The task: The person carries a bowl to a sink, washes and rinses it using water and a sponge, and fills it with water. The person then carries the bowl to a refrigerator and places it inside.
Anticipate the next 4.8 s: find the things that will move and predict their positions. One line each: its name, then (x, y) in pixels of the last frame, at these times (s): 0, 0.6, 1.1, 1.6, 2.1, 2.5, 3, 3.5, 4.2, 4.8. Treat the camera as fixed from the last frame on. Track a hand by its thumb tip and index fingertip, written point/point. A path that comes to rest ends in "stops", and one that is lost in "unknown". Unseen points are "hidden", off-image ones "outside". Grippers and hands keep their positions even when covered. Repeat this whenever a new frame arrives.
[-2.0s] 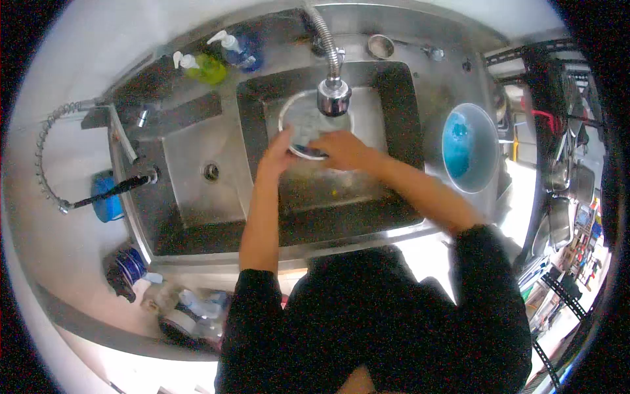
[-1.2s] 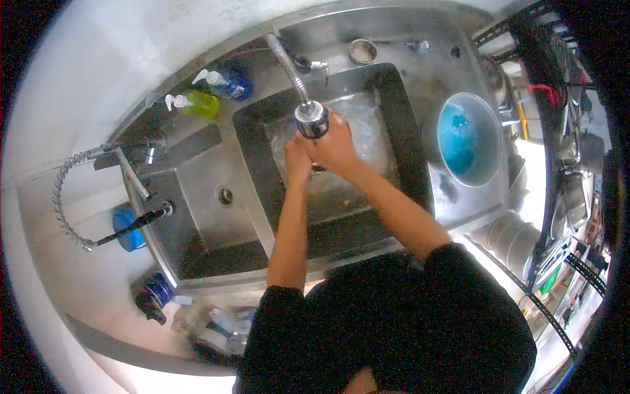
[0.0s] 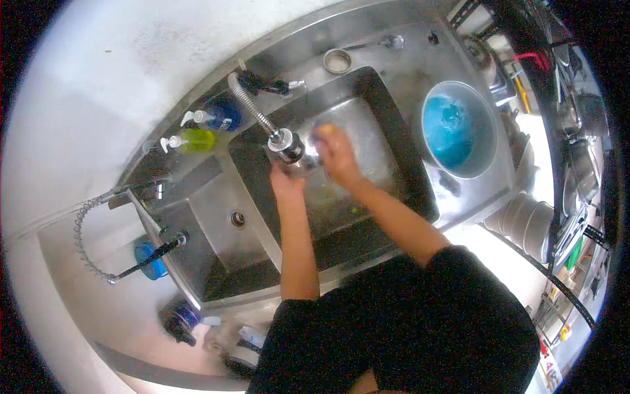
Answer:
stainless steel bowl: (297, 155) (316, 162) (259, 224) (216, 268) (214, 252) (195, 206) (185, 211) (184, 214) (198, 196) (200, 198)
yellow and blue sponge: (321, 132) (444, 138) (444, 138) (444, 138) hidden hidden hidden hidden hidden hidden
left hand: (277, 156)/(284, 147) (285, 161)/(297, 156) (234, 232)/(243, 223) (201, 271)/(206, 265) (201, 253)/(209, 247) (201, 216)/(204, 211) (195, 223)/(195, 215) (177, 211)/(175, 218) (204, 221)/(203, 214) (215, 222)/(207, 211)
right hand: (316, 146)/(315, 134) (340, 108)/(342, 106) (300, 150)/(301, 150) (176, 209)/(169, 196) (161, 208)/(147, 199) (181, 187)/(183, 185) (172, 208)/(168, 202) (186, 215)/(181, 206) (214, 181)/(215, 174) (218, 193)/(218, 189)

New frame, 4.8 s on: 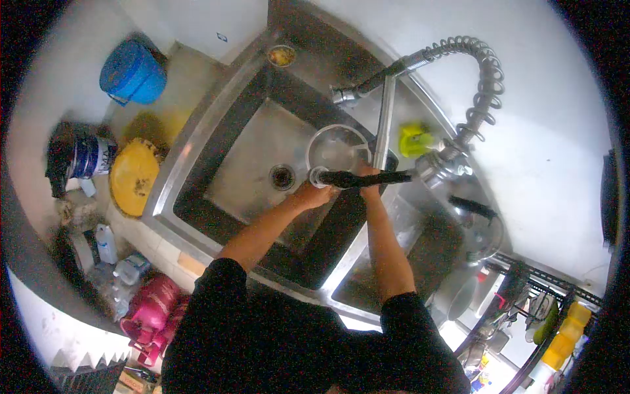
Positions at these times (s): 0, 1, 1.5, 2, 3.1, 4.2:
stainless steel bowl: (339, 156) (322, 150) (321, 157) (319, 157) (325, 145) (337, 172)
left hand: (328, 190)/(341, 177) (336, 180)/(339, 170) (335, 180)/(332, 179) (335, 186)/(333, 172) (339, 179)/(337, 172) (329, 180)/(334, 161)
right hand: (354, 176)/(357, 173) (348, 151)/(349, 149) (348, 162)/(349, 160) (347, 158)/(348, 159) (342, 151)/(345, 154) (353, 161)/(354, 151)

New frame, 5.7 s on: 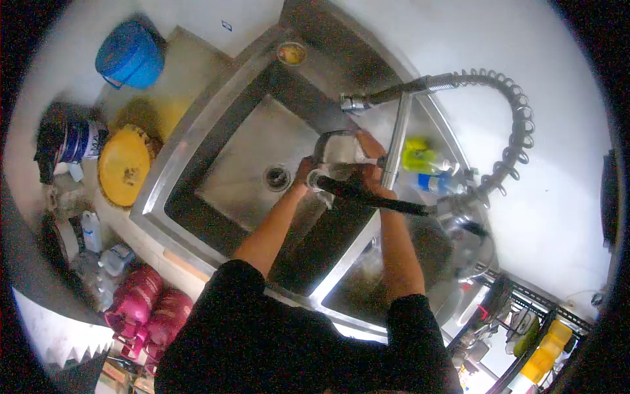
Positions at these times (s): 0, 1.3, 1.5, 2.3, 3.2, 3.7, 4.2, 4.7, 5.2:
stainless steel bowl: (340, 158) (322, 163) (337, 159) (330, 169) (374, 168) (350, 174) (351, 167) hidden hidden
left hand: (322, 162)/(327, 162) (298, 158)/(298, 148) (313, 155)/(309, 152) (313, 178)/(310, 180) (343, 169)/(339, 163) (328, 185)/(326, 189) (341, 186)/(343, 189) (330, 160)/(336, 164) (318, 176)/(327, 186)
right hand: (365, 155)/(366, 134) (347, 160)/(343, 143) (359, 163)/(363, 144) (346, 179)/(348, 170) (388, 189)/(407, 169) (376, 186)/(373, 177) (398, 238)/(393, 233) (403, 333)/(400, 310) (325, 387)/(333, 348)

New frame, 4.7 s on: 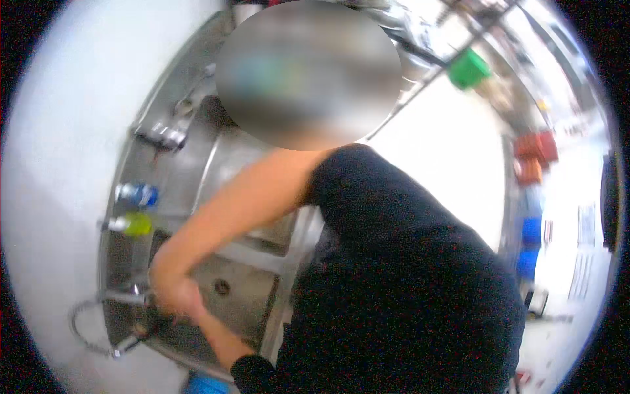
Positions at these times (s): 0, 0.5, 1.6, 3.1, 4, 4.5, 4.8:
stainless steel bowl: hidden hidden (172, 281) (171, 268) (160, 268) stops
left hand: (174, 288)/(176, 281) (186, 295)/(190, 285) (180, 278)/(182, 268) (185, 272)/(188, 268) (191, 283)/(192, 277) (135, 298)/(135, 295) (136, 298)/(134, 295)
right hand: (184, 311)/(184, 295) outside/(187, 383) (371, 211)/(374, 214) (293, 218)/(296, 221) (165, 258)/(168, 257) stops

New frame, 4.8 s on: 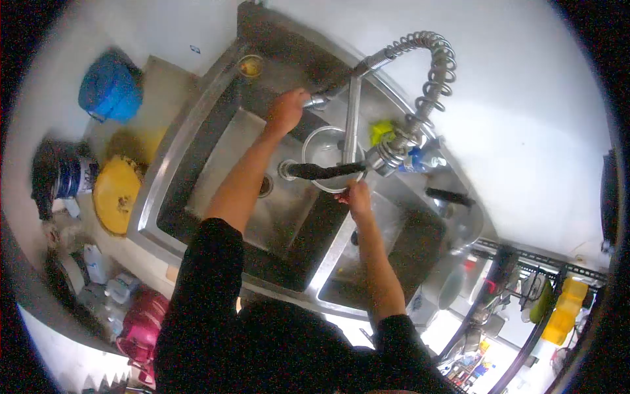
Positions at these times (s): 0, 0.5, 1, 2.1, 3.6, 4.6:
stainless steel bowl: (334, 160) (337, 179) (374, 283) outside outside (449, 386)
left hand: (304, 97)/(307, 93) (311, 99)/(304, 83) (272, 228)/(275, 214) (347, 334)/(344, 331) (430, 378)/(428, 376) (458, 357)/(457, 356)
right hand: (349, 180)/(343, 182) (353, 199)/(350, 196) (384, 301)/(380, 294) outside outside (447, 389)/(445, 389)

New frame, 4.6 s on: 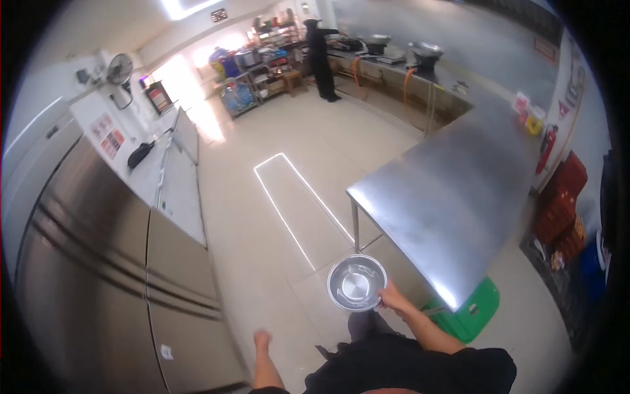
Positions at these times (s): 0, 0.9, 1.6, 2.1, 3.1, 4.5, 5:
stainless steel bowl: (357, 283) (319, 126) (388, 84) (431, 74) (488, 85) (499, 88) (462, 76)
pink plastic scoop: hidden hidden hidden hidden (521, 97) (519, 95) (500, 80)
left hand: (265, 331)/(267, 331) (307, 127)/(312, 131) (380, 79)/(384, 83) (425, 69)/(428, 73) (484, 79)/(486, 83) (494, 81)/(495, 86) (456, 72)/(456, 76)
right hand: (380, 294)/(380, 280) (328, 120)/(329, 123) (405, 104)/(406, 109) (443, 92)/(443, 94) (526, 109)/(526, 110) (525, 105)/(527, 106) (470, 84)/(468, 85)

